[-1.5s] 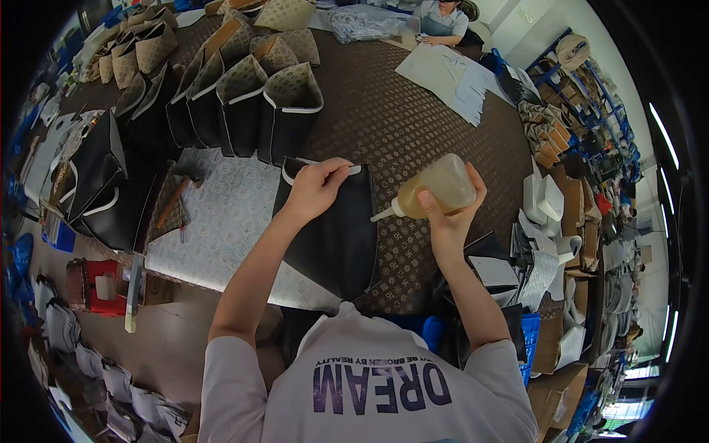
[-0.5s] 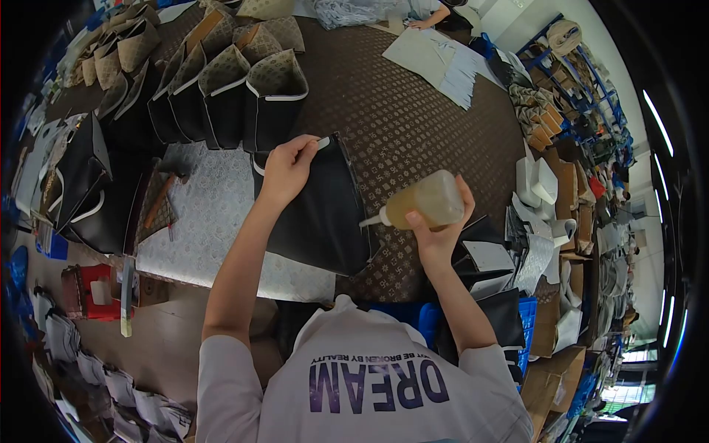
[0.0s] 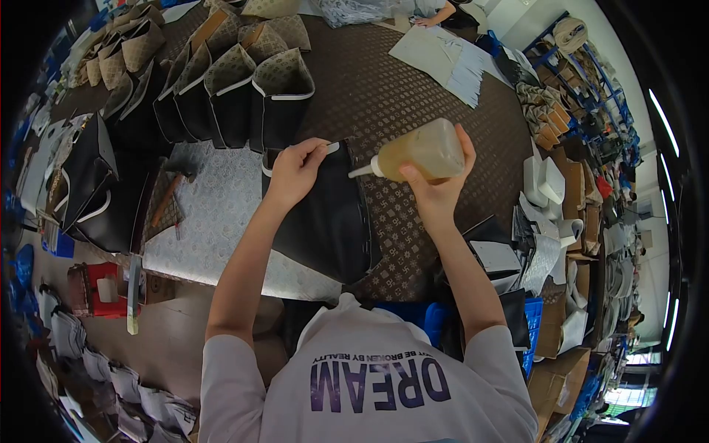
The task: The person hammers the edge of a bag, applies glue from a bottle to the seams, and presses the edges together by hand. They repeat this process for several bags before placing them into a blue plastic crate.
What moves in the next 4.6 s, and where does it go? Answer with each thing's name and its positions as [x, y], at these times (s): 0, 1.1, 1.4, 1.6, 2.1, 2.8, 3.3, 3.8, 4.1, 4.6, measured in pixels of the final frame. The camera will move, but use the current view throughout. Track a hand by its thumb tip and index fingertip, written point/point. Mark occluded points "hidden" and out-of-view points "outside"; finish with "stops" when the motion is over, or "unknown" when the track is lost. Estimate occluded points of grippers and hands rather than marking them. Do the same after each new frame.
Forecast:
glue squeeze bottle: [421, 154] [524, 341] [524, 360] [521, 378] [529, 357] [516, 288] [517, 293] [547, 250] [541, 217] [485, 180]
black bag with white trim: [323, 213] [321, 101] [331, 92] stops
black bag with white trim: [511, 313] [511, 313] [511, 313] [512, 334] [514, 322] [395, 245] [412, 237] [448, 221] [418, 195] [383, 210]
left hand: [324, 147]/[326, 145] [353, 91]/[365, 92] [465, 284]/[472, 285] [477, 325]/[468, 304] [476, 267]/[482, 258] [371, 274]/[369, 270] [393, 249]/[391, 247] [374, 206]/[392, 206] [329, 175]/[355, 168] [364, 241]/[382, 243]
right hand: [401, 169]/[459, 131] [535, 352]/[530, 342] [535, 372]/[528, 359] [530, 390]/[522, 380] [537, 367]/[535, 354] [532, 293]/[521, 284] [534, 299]/[522, 288] [556, 255]/[555, 248] [547, 224]/[555, 215] [481, 179]/[509, 171]

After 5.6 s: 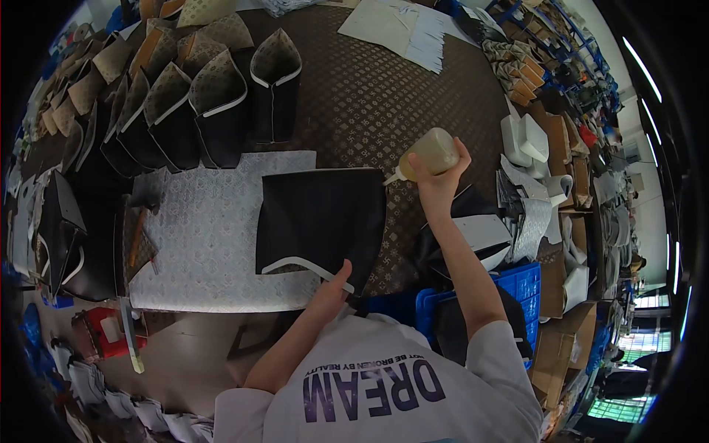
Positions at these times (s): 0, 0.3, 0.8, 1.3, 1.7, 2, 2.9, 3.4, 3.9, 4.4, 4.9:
glue squeeze bottle: [428, 156] [410, 155] [426, 167] [442, 192] [445, 221] [432, 246] [469, 155] [464, 152] [453, 180] [451, 223] [436, 256]
black bag with white trim: [322, 226] [322, 229] [323, 221] [327, 213] [329, 209] [332, 207] [343, 250] [342, 246] [340, 237] [339, 224] [341, 224]
left hand: [351, 265]/[354, 269] [350, 261]/[356, 272] [345, 252]/[360, 259] [349, 240]/[368, 237] [345, 233]/[366, 230] [344, 228]/[368, 222] [359, 190]/[359, 182] [362, 185]/[364, 178] [360, 170]/[361, 163] [351, 153]/[351, 146] [350, 150]/[348, 145]
right hand: [411, 156]/[455, 139] [397, 157]/[434, 134] [413, 167]/[450, 147] [434, 190]/[467, 173] [442, 223]/[471, 203] [437, 247]/[459, 222] [465, 159]/[501, 134] [455, 157]/[500, 129] [438, 186]/[486, 151] [441, 228]/[485, 197] [418, 268]/[464, 227]

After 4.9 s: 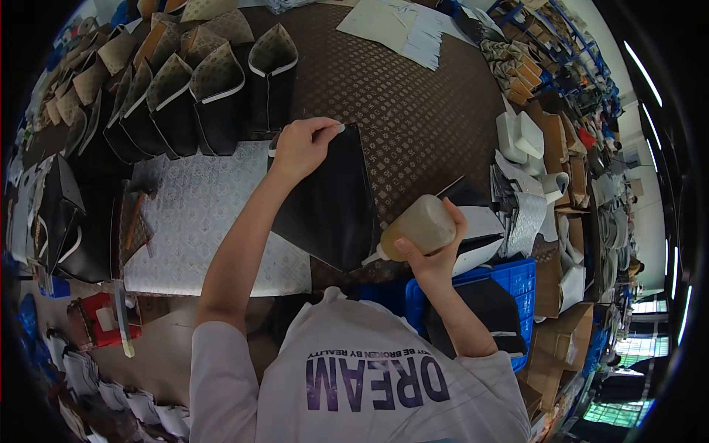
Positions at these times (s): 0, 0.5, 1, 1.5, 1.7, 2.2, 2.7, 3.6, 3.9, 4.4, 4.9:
glue squeeze bottle: [417, 229] [441, 135] [512, 164] [528, 232] [531, 233] [501, 177] [422, 137] [412, 147] [412, 166] [414, 149] [418, 182]
black bag with white trim: [326, 199] [329, 210] [328, 166] [348, 164] [361, 175] [310, 143] [305, 204] [303, 206] [301, 204] [300, 204] [304, 195]
left hand: [335, 129]/[334, 125] [347, 144]/[348, 139] [355, 132]/[345, 122] [342, 177]/[321, 180] [314, 144]/[324, 150] [285, 174]/[299, 162] [309, 238]/[331, 246] [313, 243]/[326, 250] [310, 242]/[324, 247] [304, 241]/[323, 244] [315, 225]/[339, 221]
right hand: [398, 240]/[445, 201] [432, 133]/[475, 120] [527, 164]/[524, 157] [542, 233]/[535, 225] [545, 235]/[538, 227] [507, 176]/[515, 174] [412, 136]/[450, 125] [399, 147]/[442, 135] [411, 156]/[431, 154] [410, 141]/[433, 143] [415, 176]/[442, 168]

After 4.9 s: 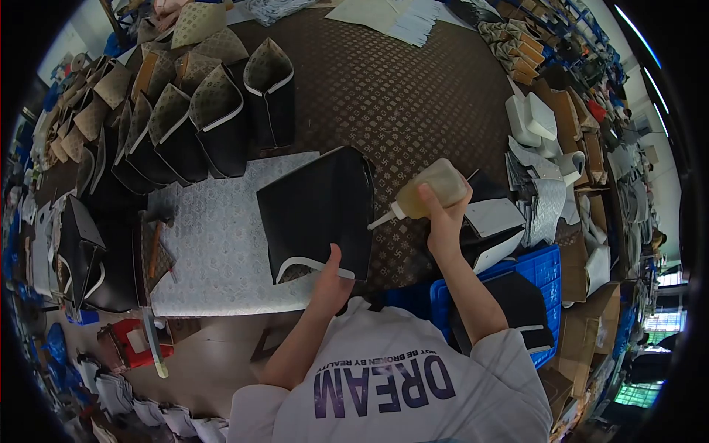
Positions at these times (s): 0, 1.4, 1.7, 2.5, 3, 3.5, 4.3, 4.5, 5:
glue squeeze bottle: [429, 190] [451, 137] [439, 132] [426, 173] [428, 217] [452, 201] [410, 231] [421, 193] [413, 115]
black bag with white trim: [316, 215] [330, 225] [331, 226] [331, 218] [329, 202] [327, 205] [330, 206] [327, 210] [328, 221]
left hand: [330, 244]/[355, 237] [346, 183]/[346, 173] [351, 180]/[351, 174] [338, 161]/[340, 155] [325, 141]/[324, 134] [319, 143]/[318, 136] [325, 145]/[324, 138] [326, 148]/[326, 142] [323, 158]/[326, 157]
right hand: [425, 187]/[453, 172] [448, 139]/[484, 115] [430, 133]/[478, 109] [408, 184]/[463, 141] [405, 229]/[463, 192] [438, 210]/[486, 177] [388, 249]/[436, 202] [396, 211]/[457, 162] [398, 120]/[457, 92]

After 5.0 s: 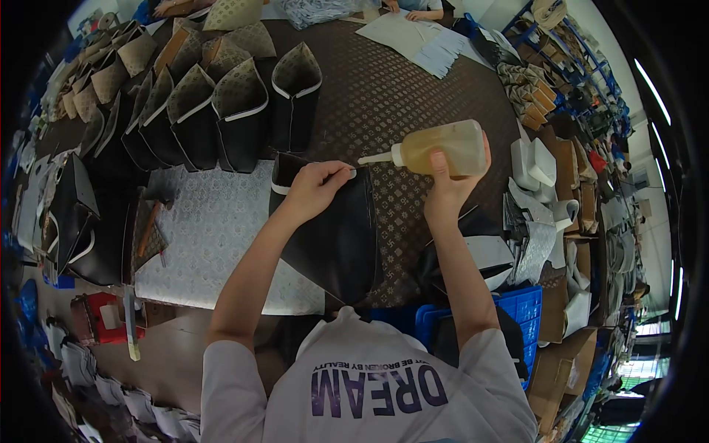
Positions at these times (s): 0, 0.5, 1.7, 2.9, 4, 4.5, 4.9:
glue squeeze bottle: [441, 150] [441, 143] [532, 360] [518, 301] [513, 253] [466, 196] [436, 182]
black bag with white trim: [329, 233] [327, 232] [334, 97] stops
black bag with white trim: [477, 248] [477, 248] [484, 253] [295, 215] [304, 214] [321, 234] [319, 238]
left hand: [347, 173]/[348, 172] [352, 173]/[353, 173] [449, 271]/[445, 262] [304, 245]/[303, 240] [236, 209]/[264, 191] [318, 264]/[339, 260] [324, 271]/[346, 270]
right hand: [429, 152]/[482, 135] [432, 147]/[484, 131] [542, 367]/[535, 361] [534, 306]/[524, 299] [524, 255]/[529, 250] [462, 198]/[495, 183] [425, 180]/[465, 170]

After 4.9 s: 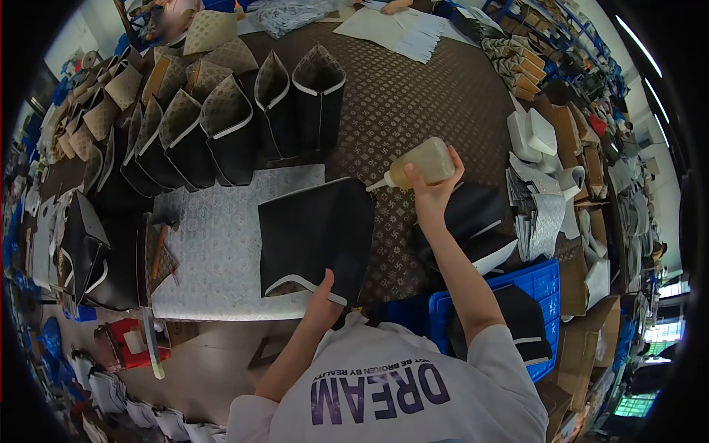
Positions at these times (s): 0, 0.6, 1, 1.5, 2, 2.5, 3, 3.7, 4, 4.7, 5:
glue squeeze bottle: [421, 165] [410, 170] [423, 178] [428, 201] [426, 236] [423, 229] [415, 171] [422, 207] [421, 244] [504, 170] [465, 162]
black bag with white trim: [317, 238] [316, 237] [318, 235] [320, 230] [324, 225] [321, 226] [312, 233] [315, 227] [319, 222] [337, 213] [340, 245]
left hand: [324, 270]/[347, 266] [328, 268]/[350, 263] [328, 267]/[349, 262] [333, 258]/[356, 252] [339, 248]/[363, 241] [330, 253]/[354, 244] [308, 267]/[334, 257] [316, 256]/[343, 247] [323, 248]/[352, 241] [325, 172]/[331, 156] [364, 189]/[361, 184]
right hand: [408, 165]/[450, 148] [394, 174]/[437, 153] [419, 170]/[444, 167] [424, 196]/[450, 185] [420, 237]/[451, 216] [421, 229]/[444, 209] [413, 168]/[432, 161] [416, 206]/[447, 187] [411, 250]/[448, 221] [516, 172]/[518, 156] [463, 163]/[497, 147]

